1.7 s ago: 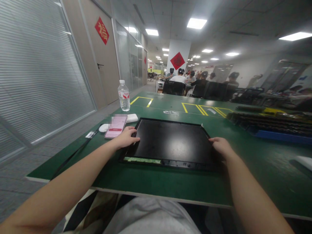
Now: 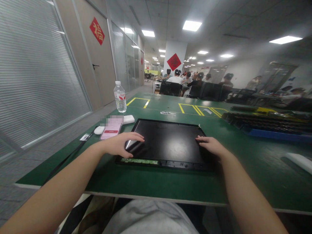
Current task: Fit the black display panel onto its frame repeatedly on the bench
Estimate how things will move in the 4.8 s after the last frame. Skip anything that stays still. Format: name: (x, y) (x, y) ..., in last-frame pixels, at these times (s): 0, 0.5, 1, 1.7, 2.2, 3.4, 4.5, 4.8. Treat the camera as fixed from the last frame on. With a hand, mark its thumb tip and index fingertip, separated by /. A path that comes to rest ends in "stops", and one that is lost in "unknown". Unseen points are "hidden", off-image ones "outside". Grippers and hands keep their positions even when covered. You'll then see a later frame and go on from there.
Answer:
left hand: (132, 156)/(144, 143) (137, 148)/(141, 138) (133, 140)/(136, 134) (129, 138)/(136, 135) (129, 139)/(136, 135) (128, 139)/(137, 131) (136, 131)/(134, 125) (138, 135)/(137, 127)
right hand: (200, 144)/(195, 140) (206, 141)/(202, 137) (209, 145)/(204, 141) (210, 148)/(205, 144) (211, 148)/(206, 144) (211, 147)/(205, 144) stops

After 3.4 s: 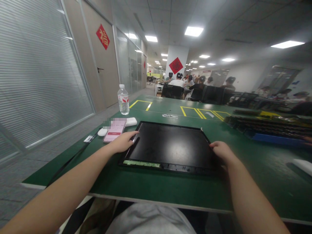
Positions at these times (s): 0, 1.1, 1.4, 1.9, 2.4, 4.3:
black display panel: (169, 143) (170, 140) (169, 141) (168, 140) (168, 140) (230, 129)
left hand: (131, 141)/(139, 133) (138, 133)/(137, 127) (140, 137)/(139, 129) (141, 136)/(140, 128) (141, 135)/(141, 127) (141, 145)/(142, 136)
right hand: (213, 151)/(208, 147) (213, 150)/(208, 147) (213, 149)/(207, 147) (212, 149)/(207, 147) (212, 149)/(207, 147) (241, 137)/(244, 138)

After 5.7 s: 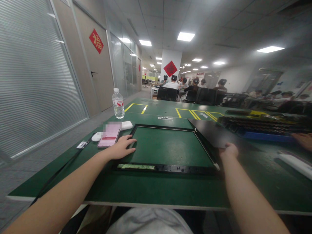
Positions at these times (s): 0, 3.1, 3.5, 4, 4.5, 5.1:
black display panel: (218, 135) (158, 134) (157, 134) (158, 135) (161, 137) (163, 140)
left hand: (137, 149)/(136, 141) (124, 127)/(128, 124) (125, 127)/(126, 123) (127, 129)/(129, 125) (132, 132)/(133, 128) (135, 135)/(136, 130)
right hand: (225, 143)/(229, 144) (204, 140)/(203, 136) (203, 139)/(200, 136) (205, 139)/(202, 137) (206, 138)/(204, 138) (207, 140)/(206, 139)

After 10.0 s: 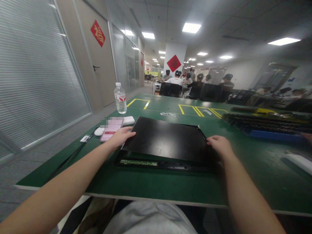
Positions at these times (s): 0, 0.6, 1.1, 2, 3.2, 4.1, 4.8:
left hand: (139, 134)/(139, 129) (139, 134)/(139, 128) (139, 134)/(138, 126) (138, 136)/(138, 130) (135, 140)/(136, 135) (137, 142)/(137, 132) (130, 159)/(143, 141)
right hand: (209, 140)/(207, 141) (209, 140)/(207, 141) (208, 141)/(207, 141) (209, 140)/(206, 140) (208, 139)/(206, 140) (209, 140)/(206, 141) (201, 144)/(197, 139)

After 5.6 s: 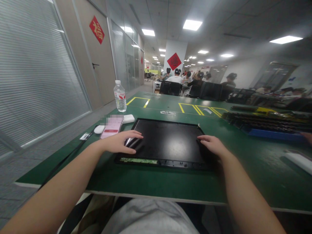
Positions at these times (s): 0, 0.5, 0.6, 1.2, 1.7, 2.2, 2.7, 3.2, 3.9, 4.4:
left hand: (134, 151)/(143, 138) (131, 137)/(134, 133) (131, 137)/(135, 134) (129, 136)/(135, 134) (129, 137)/(135, 134) (129, 137)/(135, 133) (128, 137)/(135, 129) (128, 137)/(135, 129) (129, 136)/(134, 132) (129, 136)/(134, 135)
right hand: (201, 141)/(197, 139) (208, 142)/(205, 139) (208, 143)/(204, 140) (207, 145)/(203, 140) (207, 145)/(203, 140) (207, 145)/(203, 140) (208, 145)/(203, 141) (210, 146)/(204, 140) (209, 145)/(203, 140) (207, 145)/(204, 141)

